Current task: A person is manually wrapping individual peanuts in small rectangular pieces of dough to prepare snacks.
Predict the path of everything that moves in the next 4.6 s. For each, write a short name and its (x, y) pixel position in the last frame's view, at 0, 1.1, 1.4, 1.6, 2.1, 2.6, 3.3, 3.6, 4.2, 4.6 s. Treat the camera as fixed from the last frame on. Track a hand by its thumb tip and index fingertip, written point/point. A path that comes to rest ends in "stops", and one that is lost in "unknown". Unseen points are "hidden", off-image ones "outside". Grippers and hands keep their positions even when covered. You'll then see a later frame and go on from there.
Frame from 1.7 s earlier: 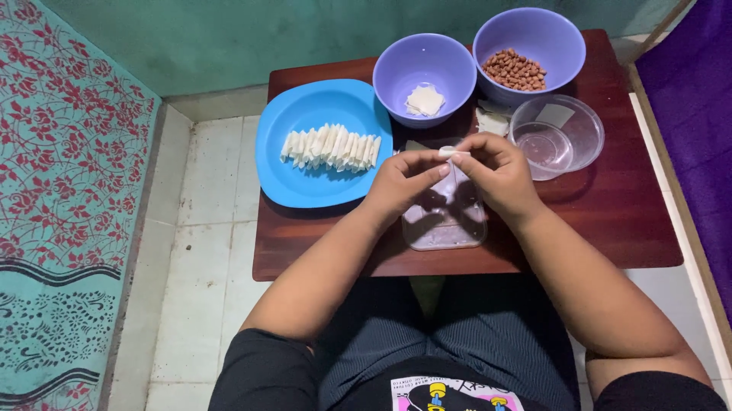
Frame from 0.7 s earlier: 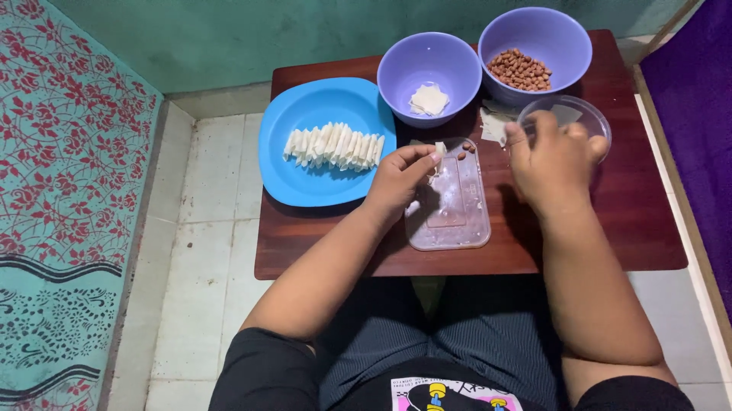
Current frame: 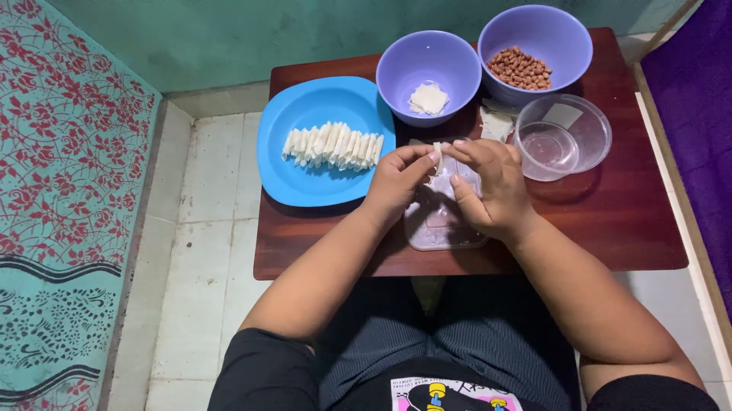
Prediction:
small white dough wrapper: (437, 156) (444, 161) (448, 162) (445, 164) (439, 171) (437, 163) (417, 143) (356, 132) (347, 147) hidden
left hand: (436, 156)/(438, 150) (450, 169)/(441, 148) (442, 170)/(440, 156) (439, 171)/(440, 156) (434, 176)/(434, 168) (434, 171)/(433, 162) (411, 153)/(410, 146) (356, 138)/(352, 136) (355, 146)/(355, 150) (342, 124)/(343, 124)
right hand: (451, 175)/(454, 141) (443, 169)/(443, 158) (443, 168)/(448, 158) (442, 168)/(446, 160) (443, 172)/(445, 167) (439, 162)/(449, 150) (436, 162)/(454, 140) (437, 161)/(453, 140) (438, 161)/(450, 140) (445, 169)/(441, 155)

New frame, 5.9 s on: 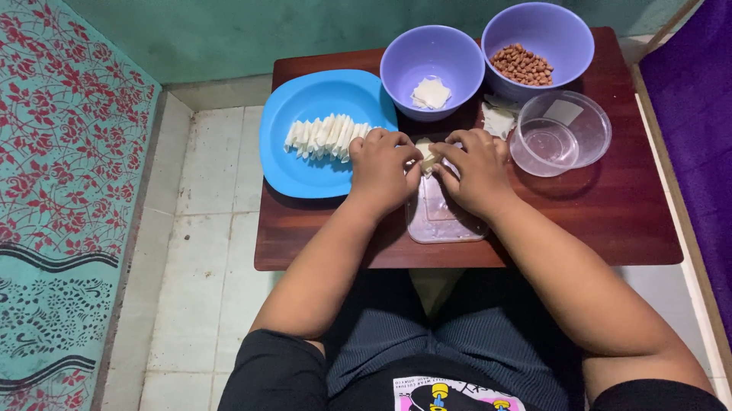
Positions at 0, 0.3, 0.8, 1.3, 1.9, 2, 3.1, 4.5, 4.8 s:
small white dough wrapper: (431, 161) (432, 161) (453, 144) (459, 141) (457, 141) (455, 141) (459, 134) (455, 150) (451, 150)
stack of flat dough pieces: (424, 152) (429, 166) (440, 197) (444, 198) (437, 161) (435, 160) (446, 158) stops
left hand: (416, 163)/(418, 162) (418, 159)/(421, 155) (457, 180)/(436, 129) (434, 201)/(434, 181) (431, 177)/(433, 147) (425, 164)/(428, 131) (445, 147)/(448, 139) (447, 163)/(448, 164) (449, 162)/(446, 169)
right hand: (434, 168)/(434, 151) (441, 165)/(434, 149) (461, 147)/(458, 144) (469, 142)/(469, 140) (468, 143)/(467, 140) (465, 143)/(466, 140) (476, 158)/(470, 146) (464, 164)/(458, 160) (463, 167)/(460, 163)

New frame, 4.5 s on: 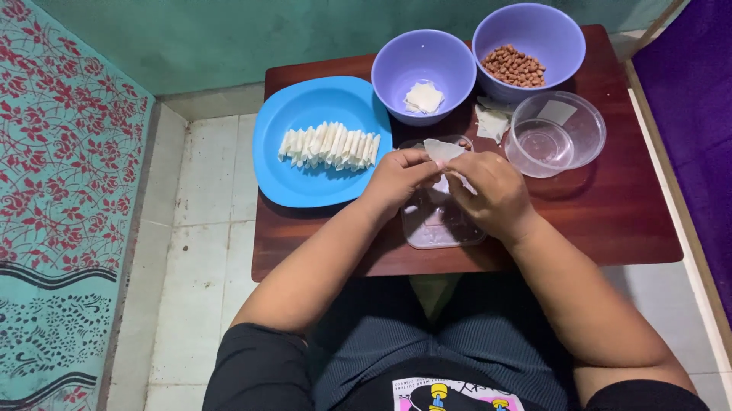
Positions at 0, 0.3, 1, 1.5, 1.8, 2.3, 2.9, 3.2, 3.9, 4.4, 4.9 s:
small white dough wrapper: (443, 154) (439, 155) (441, 154) (438, 156) (438, 157) (433, 159) (434, 162) (433, 161) (438, 170) (437, 165) (441, 159)
left hand: (436, 167)/(437, 168) (437, 166)/(435, 173) (437, 171)/(436, 171) (437, 172)/(439, 169) (440, 175)/(437, 173) (436, 170)/(432, 171) (437, 172)/(435, 172) (436, 171)/(432, 172) (441, 184)/(442, 167) (435, 173)/(440, 170) (441, 173)/(441, 162)
right hand: (452, 167)/(446, 164) (451, 170)/(448, 167) (446, 173)/(444, 170) (440, 173)/(442, 164) (442, 174)/(445, 166) (436, 179)/(445, 166) (443, 169)/(446, 166) (445, 170)/(445, 170) (445, 170)/(449, 169) (444, 170)/(446, 168) (447, 164)/(454, 163)

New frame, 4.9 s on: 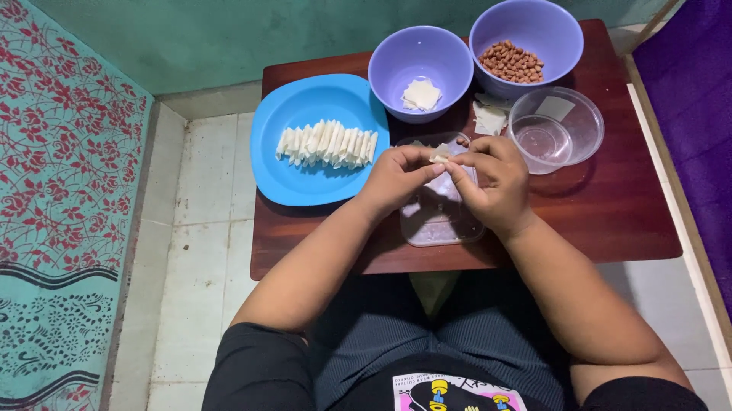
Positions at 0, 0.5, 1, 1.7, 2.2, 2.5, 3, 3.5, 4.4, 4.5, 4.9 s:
left hand: (440, 170)/(440, 159) (439, 159)/(439, 156) (438, 151)/(438, 145) (430, 157)/(438, 149) (435, 156)/(440, 145) (433, 159)/(439, 148) (432, 157)/(438, 148) (441, 159)/(442, 151) (441, 166)/(440, 155) stops
right hand: (446, 161)/(453, 160) (444, 161)/(444, 157) (438, 170)/(437, 149) (522, 126)/(537, 101) (436, 187)/(451, 129) (434, 191)/(457, 132) (450, 160)/(457, 126) (439, 166)/(443, 161) (444, 162)/(450, 161) stops

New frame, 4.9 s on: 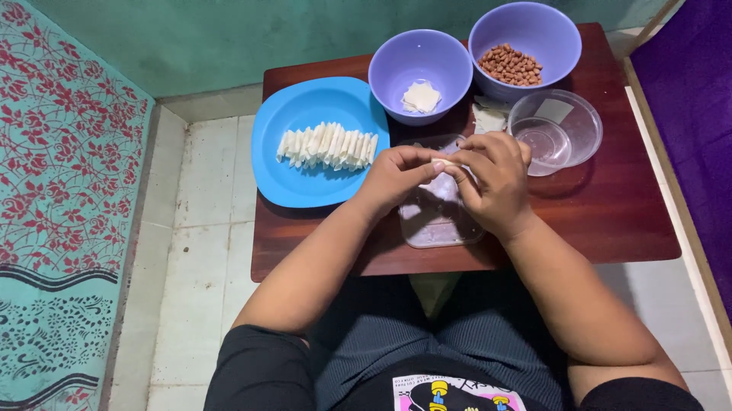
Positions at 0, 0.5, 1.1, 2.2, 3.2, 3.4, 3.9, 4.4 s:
small white dough wrapper: (441, 162) (444, 156) (444, 157) (294, 135) (295, 137) stops
left hand: (442, 167)/(442, 157) (438, 162)/(438, 152) (438, 172)/(439, 156) (289, 140)/(286, 135) (291, 146)/(292, 142) (294, 147)/(297, 143) (293, 144)/(296, 134) (290, 145)/(293, 135)
right hand: (443, 164)/(449, 158) (447, 162)/(463, 148) (444, 162)/(448, 165) (427, 173)/(434, 165) (425, 177)/(432, 168) (426, 178)/(432, 169) (426, 178)/(433, 169) (431, 174)/(435, 167)

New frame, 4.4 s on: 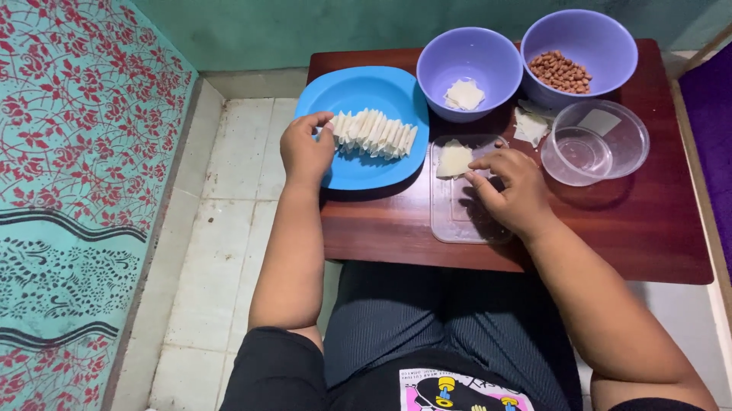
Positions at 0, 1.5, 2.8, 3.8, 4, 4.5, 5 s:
small white dough wrapper: hidden (472, 147) (461, 164) (467, 164) stops
left hand: (327, 128)/(330, 119) (454, 164)/(454, 137) (455, 161)/(453, 149) (454, 162)/(464, 144) stops
right hand: (467, 174)/(472, 167) (485, 153)/(479, 163) (478, 165)/(472, 169) (574, 68)/(575, 41) (555, 83)/(555, 52) (567, 78)/(571, 76) (562, 79)/(548, 73)

